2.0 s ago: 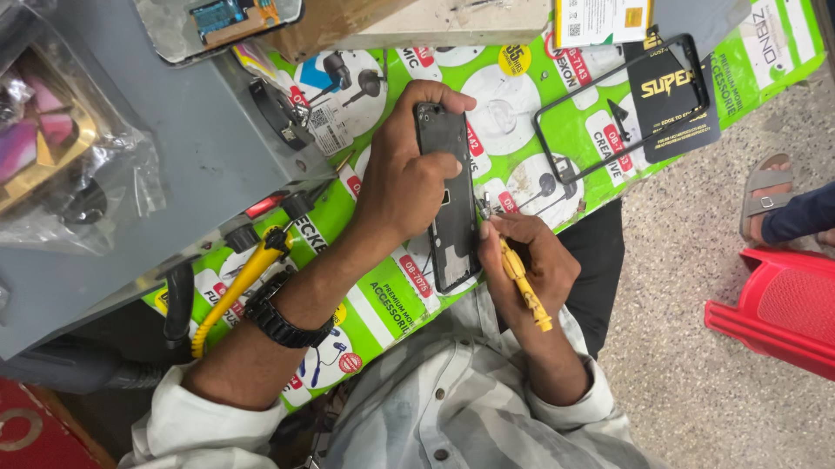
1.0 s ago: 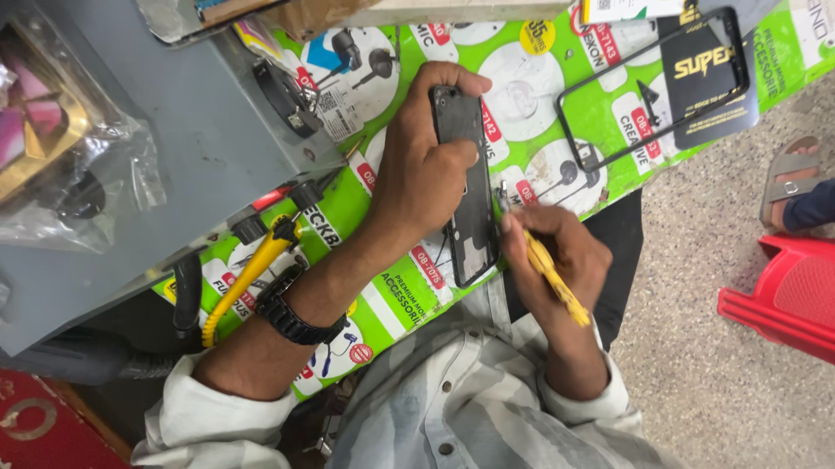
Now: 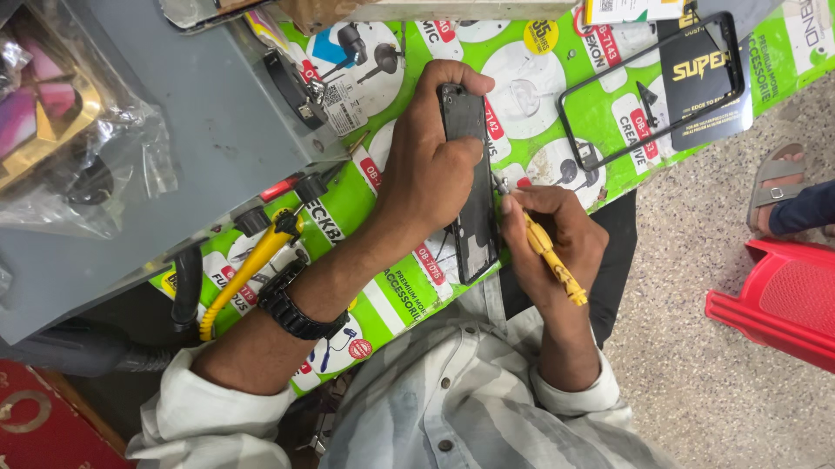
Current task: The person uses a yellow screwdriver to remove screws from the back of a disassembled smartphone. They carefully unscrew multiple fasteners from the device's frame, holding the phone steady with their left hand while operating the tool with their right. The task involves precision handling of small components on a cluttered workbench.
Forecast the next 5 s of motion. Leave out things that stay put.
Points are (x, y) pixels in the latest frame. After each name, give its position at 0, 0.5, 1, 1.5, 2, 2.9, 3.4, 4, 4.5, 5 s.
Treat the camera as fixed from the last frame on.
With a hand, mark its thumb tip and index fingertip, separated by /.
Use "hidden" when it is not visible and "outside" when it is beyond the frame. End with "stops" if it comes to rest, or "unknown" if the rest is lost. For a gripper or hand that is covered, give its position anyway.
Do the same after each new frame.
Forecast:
yellow screwdriver: (547, 251) (575, 269) (560, 312) (546, 323) (541, 317) (534, 306) (534, 297) (551, 283) (540, 252) (566, 293)
left hand: (464, 140)/(477, 86) (463, 138)/(475, 85) (463, 142)/(476, 95) (459, 143)/(473, 93) (462, 134)/(471, 90) (459, 143)/(466, 97) (456, 144)/(461, 98) (450, 138)/(463, 83) (453, 144)/(464, 92) (454, 136)/(464, 85)
right hand: (515, 210)/(528, 206) (521, 221)/(531, 222) (524, 260)/(530, 267) (516, 274)/(526, 278) (516, 264)/(524, 269) (503, 246)/(517, 249) (504, 243)/(517, 245) (502, 225)/(515, 226) (504, 206)/(517, 209) (516, 248)/(528, 245)

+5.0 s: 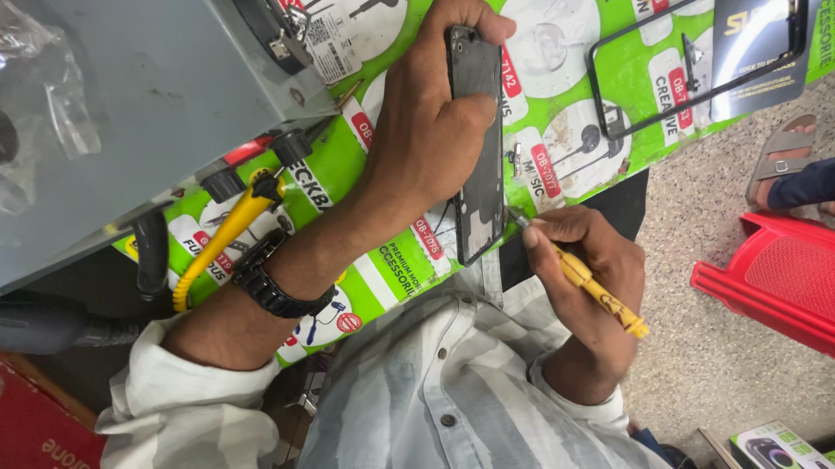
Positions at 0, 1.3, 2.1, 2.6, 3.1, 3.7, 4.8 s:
black smartphone frame: (481, 146) (479, 146) (482, 146) (479, 155) (482, 161) (493, 180) (479, 169)
yellow screwdriver: (584, 280) (565, 308) (561, 294) (573, 311) (562, 265) (565, 274) (566, 244)
left hand: (471, 97)/(488, 33) (468, 102)/(477, 50) (468, 101)/(462, 82) (472, 110)/(487, 47) (475, 119)/(487, 56) (503, 92)/(496, 54) (490, 109)/(481, 55)
right hand: (531, 229)/(543, 227) (529, 250)/(538, 256) (532, 244)/(541, 250) (526, 247)/(536, 248) (525, 201)/(542, 204) (521, 225)/(538, 223) (532, 190)/(546, 189)

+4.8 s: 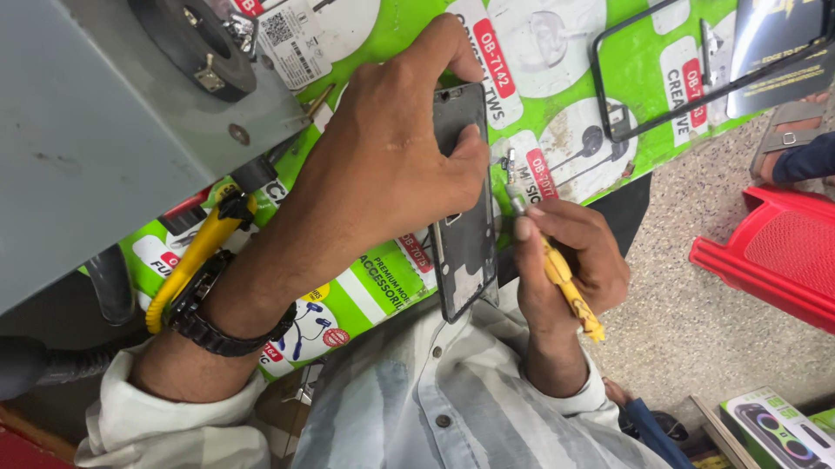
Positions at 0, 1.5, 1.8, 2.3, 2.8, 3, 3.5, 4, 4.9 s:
black smartphone frame: (465, 205) (461, 200) (456, 204) (457, 218) (459, 219) (457, 217) (458, 220) (460, 217) (453, 216)
yellow screwdriver: (562, 276) (549, 266) (534, 261) (530, 259) (536, 259) (529, 248) stops
left hand: (476, 133)/(464, 72) (473, 126)/(458, 66) (467, 130)/(453, 74) (464, 139)/(455, 82) (462, 141)/(453, 90) (460, 140)/(451, 89) (466, 138)/(457, 87) (468, 141)/(457, 94) (462, 131)/(458, 83)
right hand: (525, 213)/(541, 213) (511, 196)/(528, 199) (500, 196)/(517, 196) (492, 191)/(515, 191) (495, 192)/(515, 194) (491, 182)/(515, 183) (495, 170)/(515, 174) stops

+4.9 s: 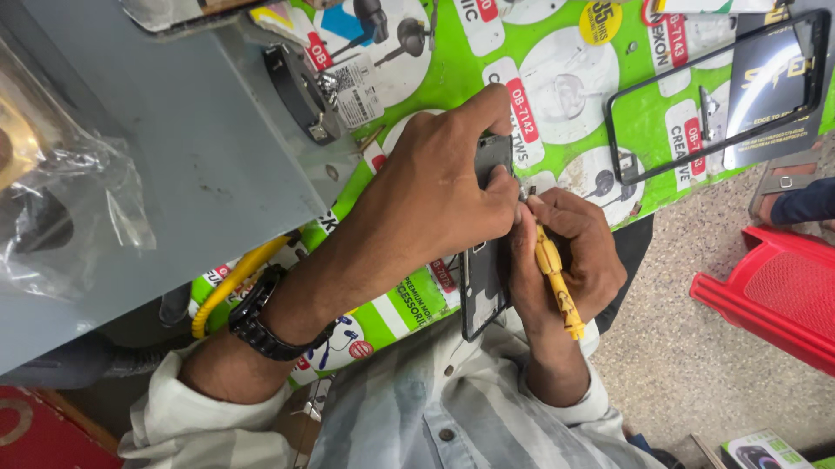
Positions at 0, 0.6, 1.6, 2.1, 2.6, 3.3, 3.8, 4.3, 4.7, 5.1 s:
black smartphone frame: (488, 240) (490, 237) (481, 233) (588, 200) outside outside outside outside outside outside
yellow screwdriver: (552, 267) (547, 268) (569, 268) (751, 237) outside outside outside outside outside outside
left hand: (501, 168)/(500, 128) (501, 172)/(500, 132) (503, 168)/(495, 126) (563, 152)/(558, 30) unknown
right hand: (520, 205)/(540, 209) (522, 205)/(543, 206) (551, 199)/(561, 201) (669, 190)/(743, 161) outside outside outside unknown

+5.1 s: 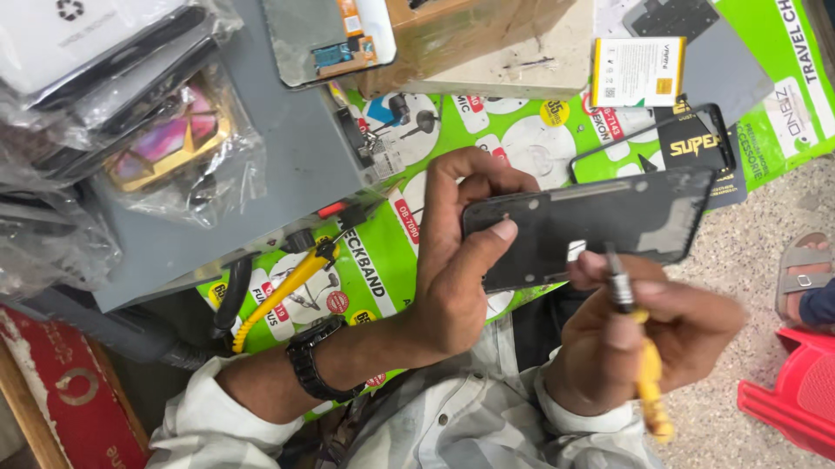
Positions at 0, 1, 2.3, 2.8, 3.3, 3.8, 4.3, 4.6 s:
black smartphone frame: (587, 229) (593, 227) (505, 260) (491, 268) (499, 262) (490, 254) (492, 246) (490, 243)
yellow screwdriver: (643, 354) (572, 333) (560, 273) (550, 292) (552, 282) (555, 285) (549, 283) (545, 286)
left hand: (502, 234)/(501, 171) (513, 254)/(556, 217) (492, 197)/(486, 190) (493, 216)/(481, 212) (485, 214)/(488, 193) (489, 215)/(484, 191) (482, 211)/(466, 209) (492, 211)/(483, 193)
right hand: (628, 316)/(665, 291) (539, 282)/(570, 268) (517, 245)/(528, 224) (520, 256)/(534, 245) (525, 251)/(537, 240) (529, 254)/(539, 248) (529, 249)/(538, 239) (522, 248)/(536, 237)

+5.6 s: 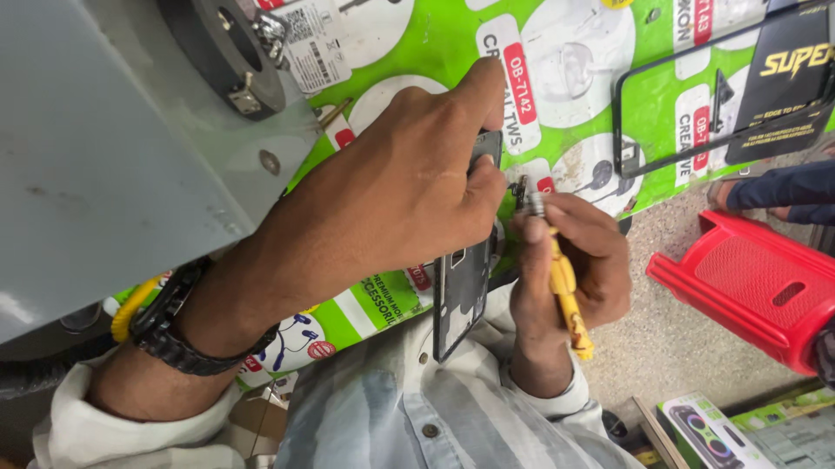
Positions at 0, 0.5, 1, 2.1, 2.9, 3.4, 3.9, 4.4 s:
yellow screwdriver: (561, 276) (558, 293) (553, 295) (550, 292) (537, 292) (537, 293) (533, 289) (517, 306)
left hand: (480, 177)/(484, 93) (459, 155)/(438, 150) (459, 155)/(433, 151) (468, 154)/(439, 146) (462, 155)/(435, 149) (468, 166)/(439, 154) (470, 177)/(440, 159) (478, 156)/(479, 83)
right hand: (540, 222)/(560, 218) (521, 237)/(548, 235) (517, 236)/(545, 234) (517, 229)/(546, 231) (504, 232)/(537, 235) (502, 229)/(534, 234) (497, 219)/(524, 230) (485, 229)/(516, 238)

